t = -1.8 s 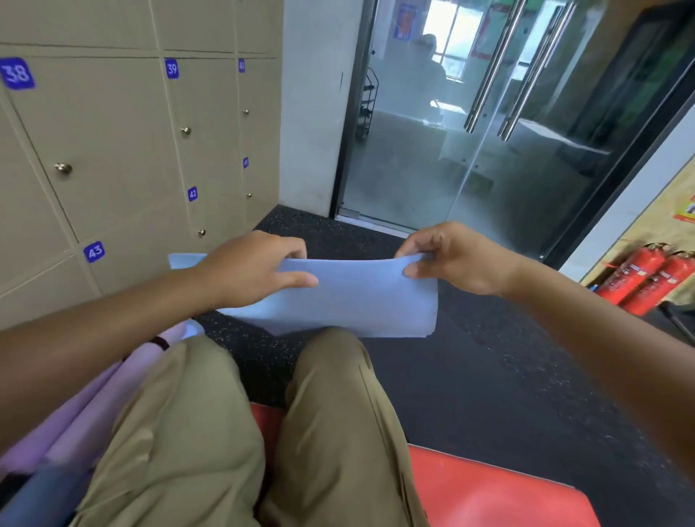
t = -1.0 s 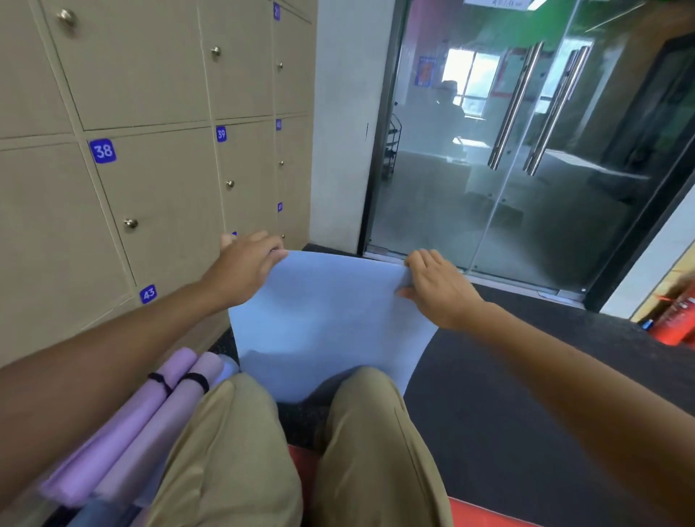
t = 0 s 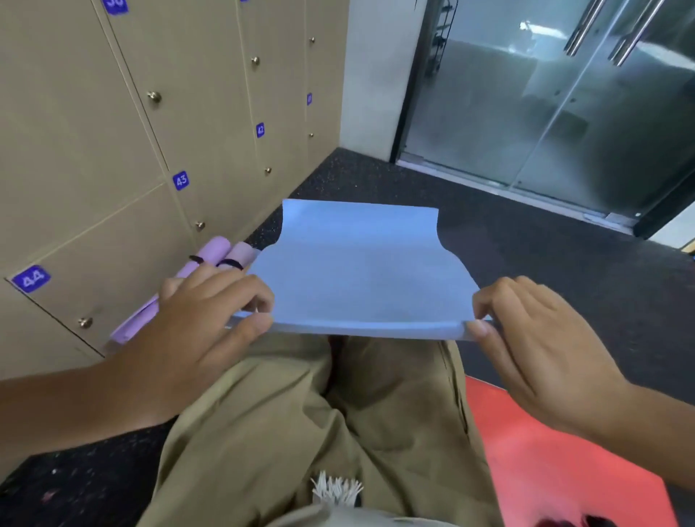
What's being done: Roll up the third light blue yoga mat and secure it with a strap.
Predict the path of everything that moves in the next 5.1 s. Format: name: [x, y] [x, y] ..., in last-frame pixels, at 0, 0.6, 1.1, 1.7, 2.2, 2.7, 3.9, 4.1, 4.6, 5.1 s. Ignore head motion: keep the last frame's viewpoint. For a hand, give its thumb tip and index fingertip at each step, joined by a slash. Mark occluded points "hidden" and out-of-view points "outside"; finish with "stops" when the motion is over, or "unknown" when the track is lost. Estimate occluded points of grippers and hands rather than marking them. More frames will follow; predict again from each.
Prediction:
light blue yoga mat: [362, 272] [360, 305] [363, 302] [362, 303] [363, 304] [364, 301] [361, 287] [359, 283] [359, 272] [361, 274]
left hand: [265, 315]/[267, 325] [280, 367]/[266, 386] [289, 363]/[296, 358] [240, 375]/[294, 373] [326, 384]/[319, 356] [324, 371]/[316, 367] [325, 337]/[322, 341] [330, 331]/[326, 335] [330, 322]/[326, 323] [333, 346]/[324, 322]
right hand: [480, 317]/[485, 322] [433, 375]/[447, 392] [440, 372]/[419, 382] [415, 377]/[408, 381] [415, 371]/[420, 372] [406, 389]/[406, 366] [404, 350]/[402, 352] [402, 345]/[407, 350] [405, 327]/[403, 334] [396, 351]/[403, 333]

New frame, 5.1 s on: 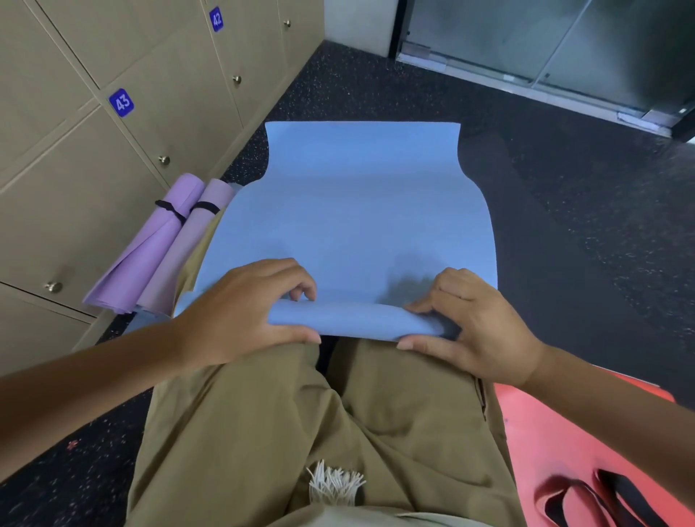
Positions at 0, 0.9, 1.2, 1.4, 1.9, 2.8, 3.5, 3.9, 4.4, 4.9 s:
light blue yoga mat: [353, 237] [356, 209] [356, 204] [355, 198] [356, 196] [357, 188] [358, 180] [361, 178] [364, 175] [357, 175]
left hand: [321, 337]/[308, 304] [315, 264]/[305, 280] [326, 293]/[321, 261] [328, 269]/[319, 263] [325, 250]/[317, 240] [329, 226]/[320, 235] [323, 203]/[315, 224] [331, 189]/[310, 211] [342, 199]/[343, 200] [339, 204]/[328, 183]
right hand: [401, 336]/[410, 308] [393, 300]/[410, 281] [396, 269]/[409, 272] [396, 261]/[401, 242] [394, 236]/[416, 246] [390, 225]/[412, 234] [384, 203]/[406, 220] [400, 182]/[418, 208] [391, 178]/[409, 190] [384, 168]/[408, 193]

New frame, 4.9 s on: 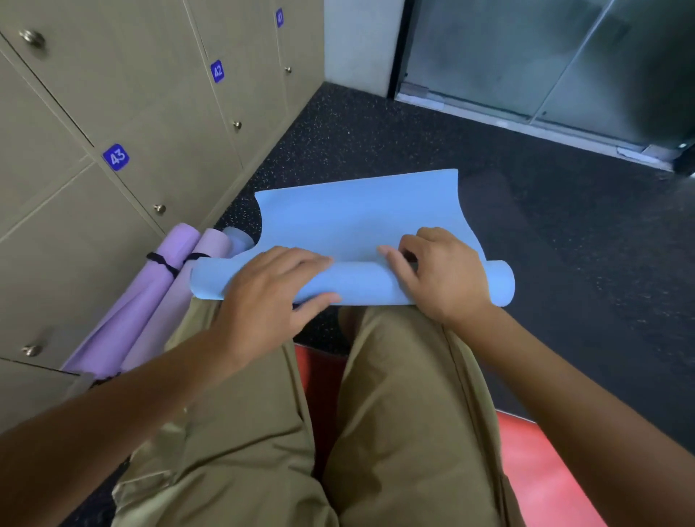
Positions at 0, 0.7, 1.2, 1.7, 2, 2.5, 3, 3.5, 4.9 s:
light blue yoga mat: [356, 252] [362, 251] [350, 247] [355, 221] [356, 167] [349, 278] [339, 410] [341, 418] [342, 375]
left hand: [336, 288]/[325, 260] [346, 268]/[329, 262] [339, 287]/[296, 245] [337, 249]/[301, 202] [332, 195]/[283, 139] [303, 323]/[227, 235] [310, 523]/[264, 416] [321, 524]/[279, 432] [303, 401]/[299, 363]
right hand: [387, 245]/[413, 269] [390, 248]/[413, 256] [378, 226]/[407, 256] [379, 256]/[389, 198] [387, 208]/[399, 138] [391, 342]/[413, 237] outside/[402, 420] [374, 524]/[391, 411] [375, 395]/[405, 363]

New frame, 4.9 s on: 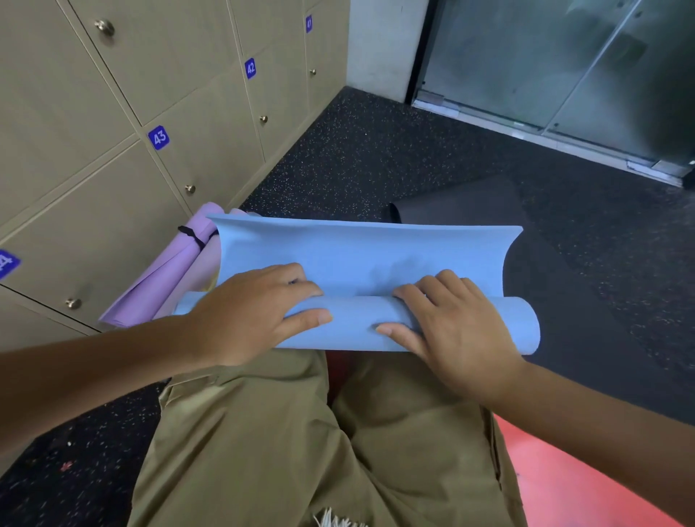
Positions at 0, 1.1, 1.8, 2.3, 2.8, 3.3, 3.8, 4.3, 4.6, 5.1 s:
light blue yoga mat: [356, 304] [353, 277] [356, 262] [352, 248] [359, 235] [358, 223] [360, 217] [366, 210] [372, 199] [410, 171]
left hand: [326, 310]/[320, 299] [333, 254]/[318, 264] [339, 259]/[328, 247] [352, 279]/[332, 222] [357, 233]/[344, 225] [384, 255]/[350, 208] [380, 249]/[354, 207] [394, 243]/[375, 200] [402, 237]/[389, 191] [441, 191]/[410, 161]
right hand: [383, 316]/[409, 304] [381, 252]/[404, 268] [392, 254]/[414, 249] [384, 216]/[401, 241] [404, 206]/[420, 222] [390, 183]/[420, 217] [406, 234]/[413, 198] [424, 236]/[424, 211] [432, 225]/[434, 211] [513, 83]/[519, 57]

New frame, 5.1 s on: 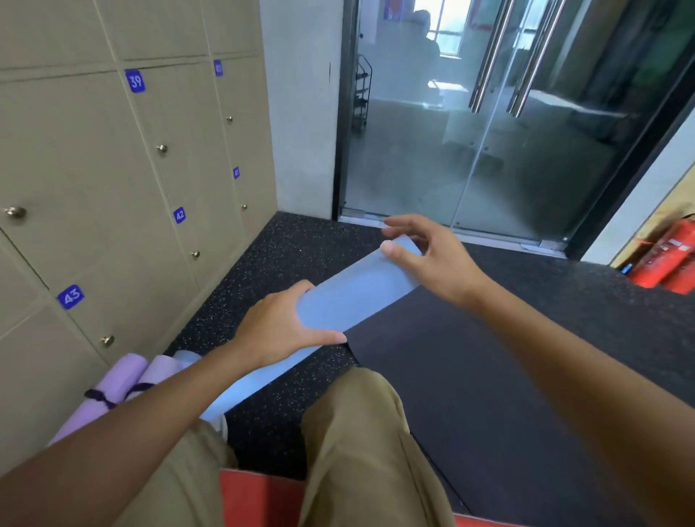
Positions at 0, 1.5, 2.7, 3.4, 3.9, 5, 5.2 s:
light blue yoga mat: [315, 323] [272, 402] [362, 401] [406, 425] [400, 423] [392, 419] [392, 416]
black elastic strap loop: hidden hidden outside outside outside outside [571, 516]
left hand: [346, 337]/[317, 307] [316, 391]/[291, 339] [414, 397]/[384, 346] [497, 449]/[457, 379] [489, 445]/[447, 375] [473, 435]/[432, 374] [470, 435]/[431, 374]
right hand: [382, 246]/[383, 223] [251, 342]/[238, 283] [527, 498]/[509, 449] outside outside [568, 469]/[573, 519] [568, 445]/[565, 490]

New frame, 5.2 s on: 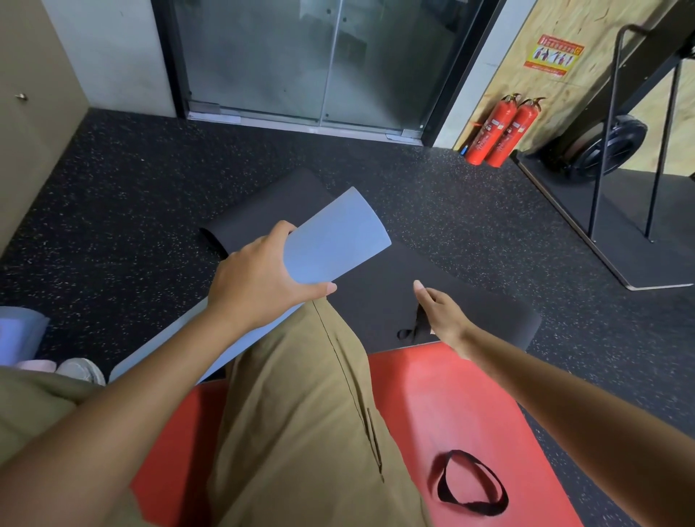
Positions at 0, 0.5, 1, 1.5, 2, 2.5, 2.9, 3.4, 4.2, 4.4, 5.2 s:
light blue yoga mat: [261, 291] [260, 286] [252, 279] [254, 273] [253, 272] [234, 274] [121, 292] outside [3, 318] [33, 315] [100, 295]
black elastic strap loop: [416, 326] [388, 294] [362, 266] [352, 227] [361, 209] [299, 179] [68, 177] outside outside outside [70, 302]
left hand: [334, 287]/[295, 244] [331, 281]/[292, 240] [318, 276]/[280, 232] [310, 270]/[267, 234] [311, 274]/[265, 236] [292, 283]/[249, 244] [205, 299]/[145, 241] outside outside outside [24, 291]/[56, 286]
right hand: [414, 279]/[414, 313] [404, 258]/[403, 282] [389, 248]/[369, 252] [357, 236]/[352, 204] [339, 240]/[352, 193] [297, 254]/[293, 164] [134, 277]/[78, 150] outside [14, 300]/outside [54, 294]/outside [100, 322]/[101, 227]

